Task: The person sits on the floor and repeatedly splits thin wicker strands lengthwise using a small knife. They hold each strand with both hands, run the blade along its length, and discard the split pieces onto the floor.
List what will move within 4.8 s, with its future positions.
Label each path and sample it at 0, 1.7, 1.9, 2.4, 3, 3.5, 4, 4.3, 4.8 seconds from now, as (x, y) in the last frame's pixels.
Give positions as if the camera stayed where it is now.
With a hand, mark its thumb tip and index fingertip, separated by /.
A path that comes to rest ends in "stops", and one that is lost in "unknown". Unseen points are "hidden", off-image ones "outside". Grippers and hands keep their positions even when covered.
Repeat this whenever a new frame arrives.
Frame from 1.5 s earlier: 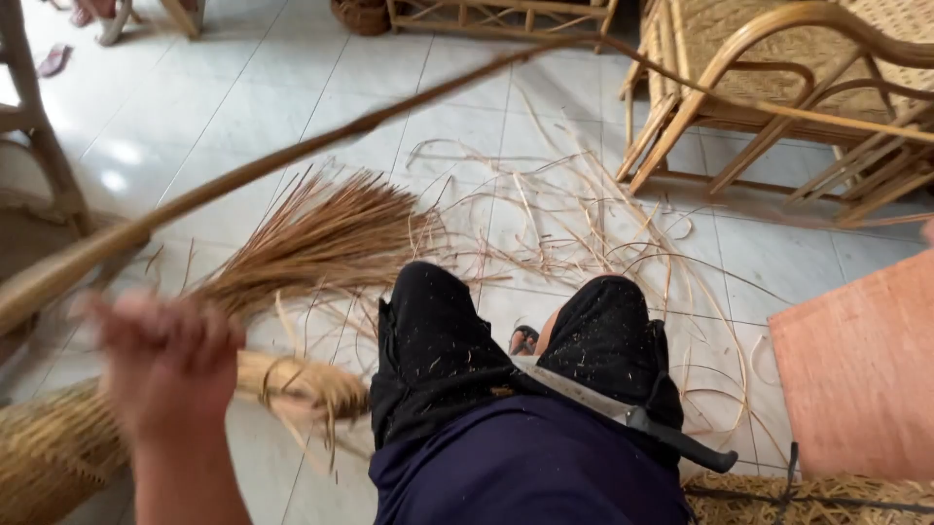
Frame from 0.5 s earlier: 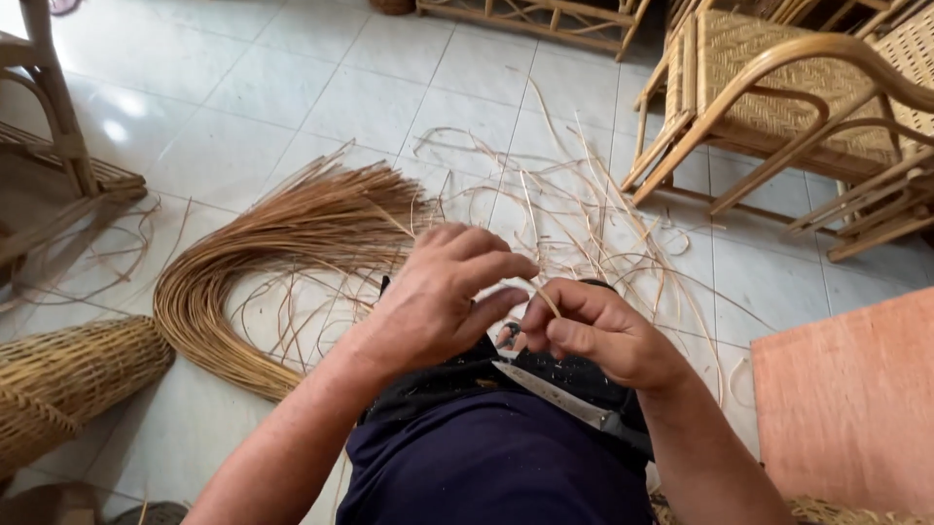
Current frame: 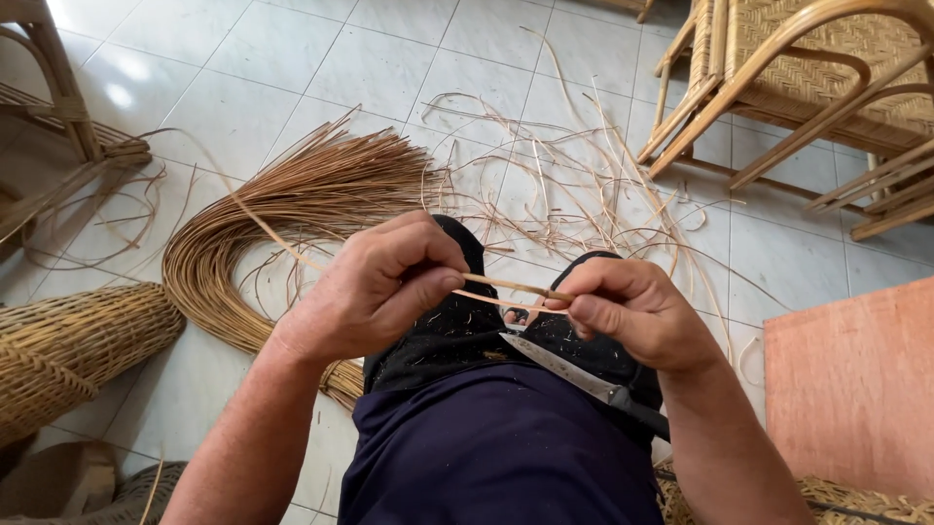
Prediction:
thin wicker strand: (489, 298) (256, 268) (508, 245) (426, 231) (377, 287) (397, 255) (400, 240) (401, 235) (411, 272)
left hand: (461, 274)/(461, 279) (151, 183)/(145, 153) (467, 265)/(469, 202) (236, 230)/(236, 225) (531, 307)/(532, 303) (546, 306)/(533, 308) (581, 291)/(569, 297) (593, 290)/(579, 297) (560, 273)/(563, 284)
right hand: (573, 309)/(557, 303) (619, 189)/(610, 192) (535, 255)/(537, 253) (637, 270)/(637, 284) (575, 309)/(565, 326) (587, 326)/(553, 326) (622, 308)/(583, 310) (619, 311)/(594, 315) (614, 369)/(610, 358)

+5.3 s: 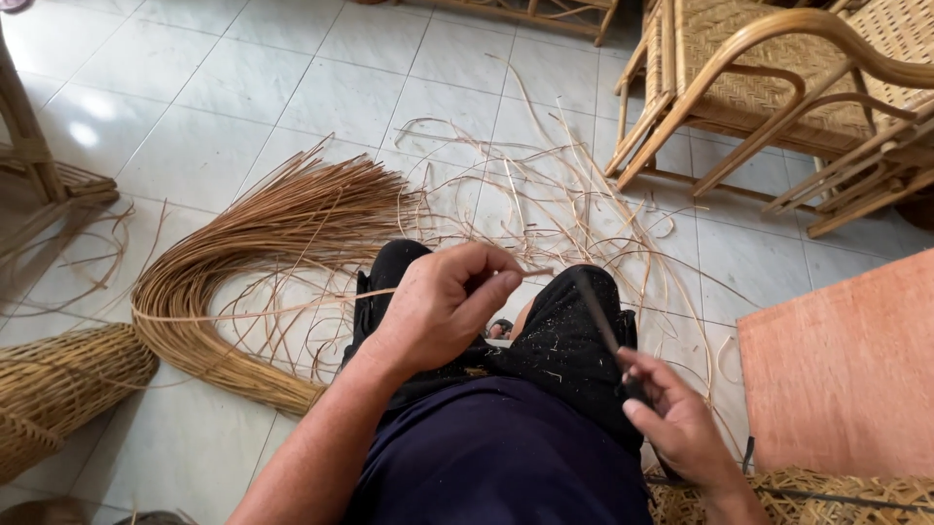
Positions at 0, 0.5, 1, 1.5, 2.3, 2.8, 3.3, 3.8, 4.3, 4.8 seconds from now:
thin wicker strand: (358, 296) (379, 335) (389, 334) (397, 342) (468, 264) (393, 326) (400, 329) (390, 306) (368, 279) (355, 313)
black-handled knife: (619, 357) (540, 307) (544, 312) (550, 315) (577, 361) (594, 396) stops
left hand: (515, 277)/(517, 284) (528, 293)/(532, 308) (534, 297)/(527, 317) (547, 315)/(536, 331) (469, 271)/(479, 269) (548, 334)/(548, 336) (554, 341)/(560, 347) (542, 324)/(541, 323) (517, 285)/(511, 290) (520, 320)/(529, 320)
right hand: (628, 406)/(621, 353) (558, 350)/(555, 301) (556, 358)/(569, 299) (561, 362)/(582, 296) (586, 395)/(591, 349) (580, 333)/(563, 329) (574, 327)/(572, 330) (552, 315)/(536, 305) (531, 269)/(511, 269) (640, 288)/(619, 302)

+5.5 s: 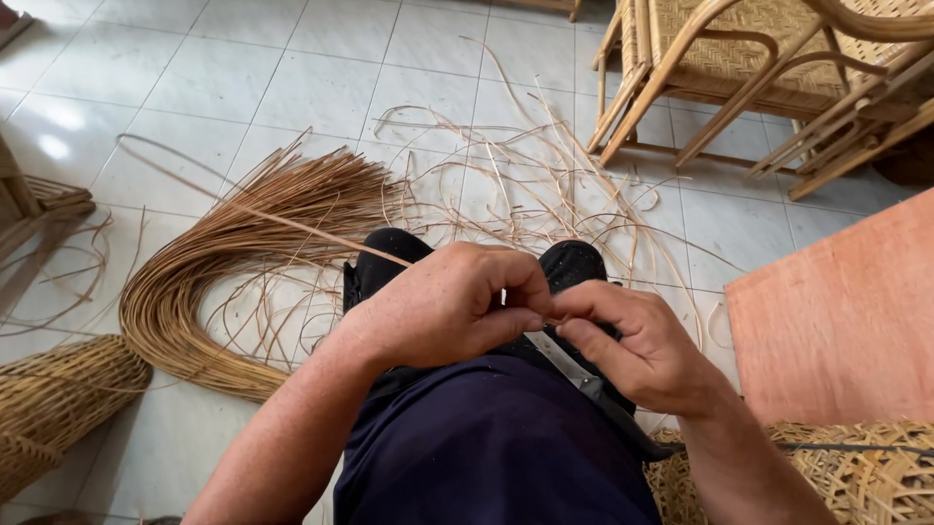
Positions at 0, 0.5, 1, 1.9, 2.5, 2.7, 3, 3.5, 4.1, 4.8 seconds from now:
thin wicker strand: (343, 241) (352, 250) (349, 288) (364, 323) (372, 314) (364, 286) (365, 283) (371, 279) (375, 336) (361, 347)
left hand: (527, 321)/(534, 317) (540, 318)/(547, 314) (545, 322)/(548, 317) (546, 336)/(556, 333) (546, 333)/(553, 325) (551, 334)/(557, 326) (556, 337)/(562, 331) (557, 341)/(566, 334) (553, 340)/(563, 332) (517, 306)/(529, 295)
right hand: (570, 326)/(555, 315) (575, 328)/(562, 338) (566, 329)/(559, 338) (569, 343)/(561, 353) (572, 344)/(562, 353) (572, 344)/(563, 352) (575, 349)/(568, 357) (575, 350)/(570, 362) (578, 344)/(570, 356) (598, 414)/(594, 374)

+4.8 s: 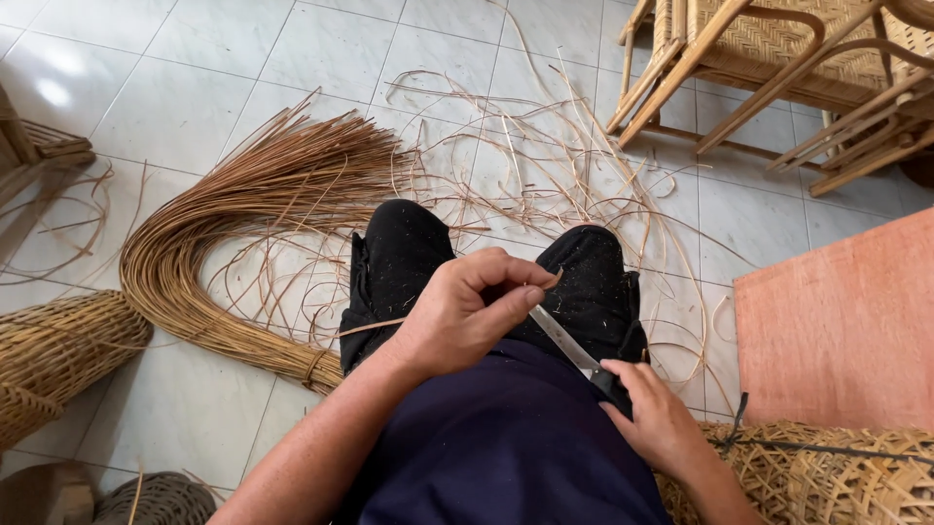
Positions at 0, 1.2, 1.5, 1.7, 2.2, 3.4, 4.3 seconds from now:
thin wicker strand: (372, 325) (370, 342) (369, 340) (372, 344) (318, 271) (386, 224) (562, 257)
black-handled knife: (587, 366) (544, 311) (548, 309) (543, 306) (581, 367) (598, 381) (598, 381)
left hand: (537, 293)/(549, 281) (533, 292)/(547, 284) (532, 291)/(544, 285) (537, 300)/(546, 304) (507, 252)/(512, 255) (581, 315)/(569, 300) (543, 333)/(559, 326)
right hand: (603, 404)/(601, 363) (572, 358)/(570, 309) (573, 358)/(571, 310) (568, 356)/(568, 306) (599, 387)/(597, 357) (605, 321)/(588, 330) (564, 343)/(567, 348)

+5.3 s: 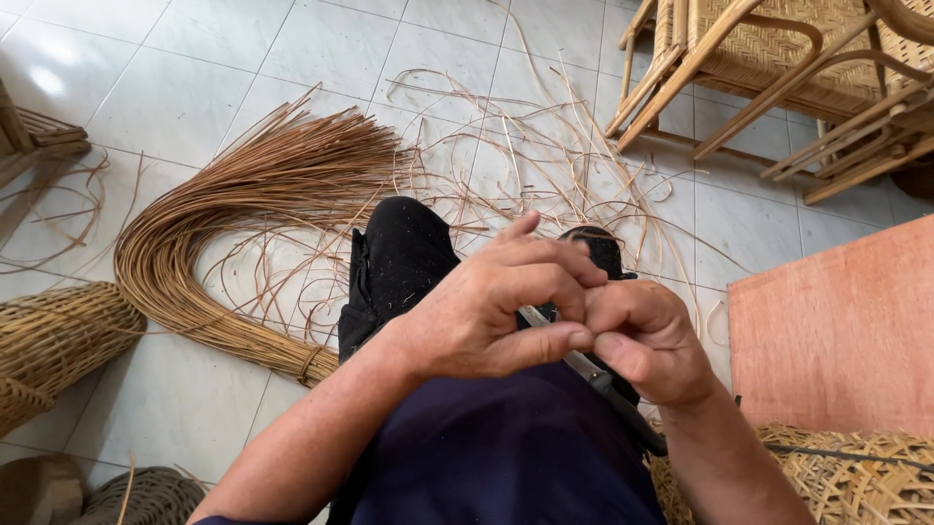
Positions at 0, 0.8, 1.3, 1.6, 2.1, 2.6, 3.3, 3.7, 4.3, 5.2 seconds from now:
thin wicker strand: (587, 314) (623, 256) (464, 142) (457, 182) (383, 178) (409, 174) (383, 184) (333, 147) (391, 198) (401, 206)
left hand: (583, 343)/(580, 326) (636, 258)/(608, 241) (653, 269)/(639, 254) (679, 255)/(655, 255) (566, 198)/(545, 193) (639, 247)/(593, 200) (573, 192)/(542, 194) (538, 156)/(499, 152) (614, 236)/(608, 229) (602, 246)/(605, 242)
right hand: (600, 342)/(606, 351) (651, 267)/(614, 272) (651, 254)/(613, 265) (689, 253)/(668, 285) (690, 255)/(666, 280) (625, 248)/(618, 240) (628, 256)/(618, 250) (625, 260)/(629, 228) (628, 276)/(594, 268) (632, 282)/(613, 279)

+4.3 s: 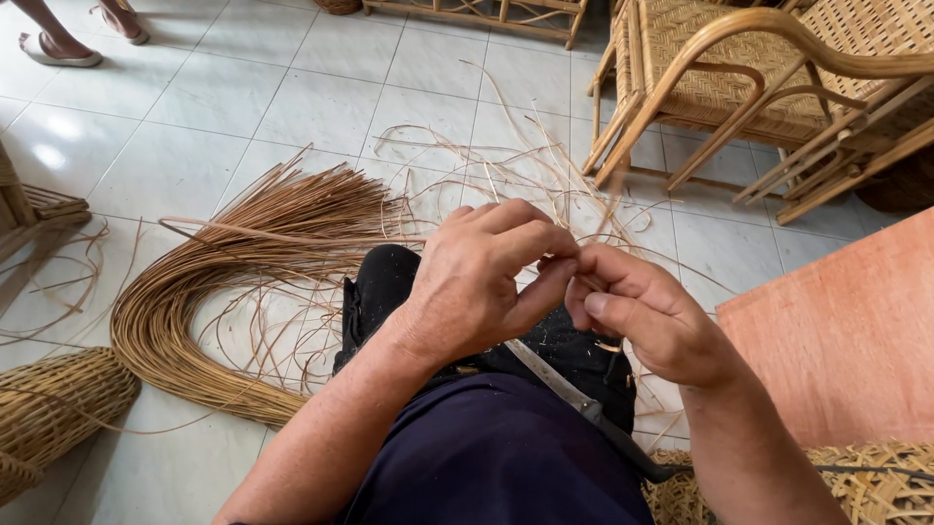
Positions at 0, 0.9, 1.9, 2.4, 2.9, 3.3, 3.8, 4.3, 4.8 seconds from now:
thin wicker strand: (372, 241) (382, 247) (374, 286) (389, 260) (390, 273) (390, 297) (376, 328) (384, 284) (373, 297)
left hand: (573, 261)/(567, 255) (561, 270)/(565, 267) (550, 299)/(546, 296) (574, 291)/(570, 281) (573, 288)/(566, 289) (560, 291)/(556, 305) (557, 301)/(559, 306) (557, 309)/(554, 303) (552, 303)/(551, 301)
right hand: (592, 296)/(562, 292) (600, 303)/(583, 301) (564, 305)/(547, 316) (585, 314)/(565, 306) (578, 312)/(560, 306) (580, 320)/(564, 315) (580, 328)/(561, 326) (573, 316)/(559, 320) (568, 315)/(557, 324)

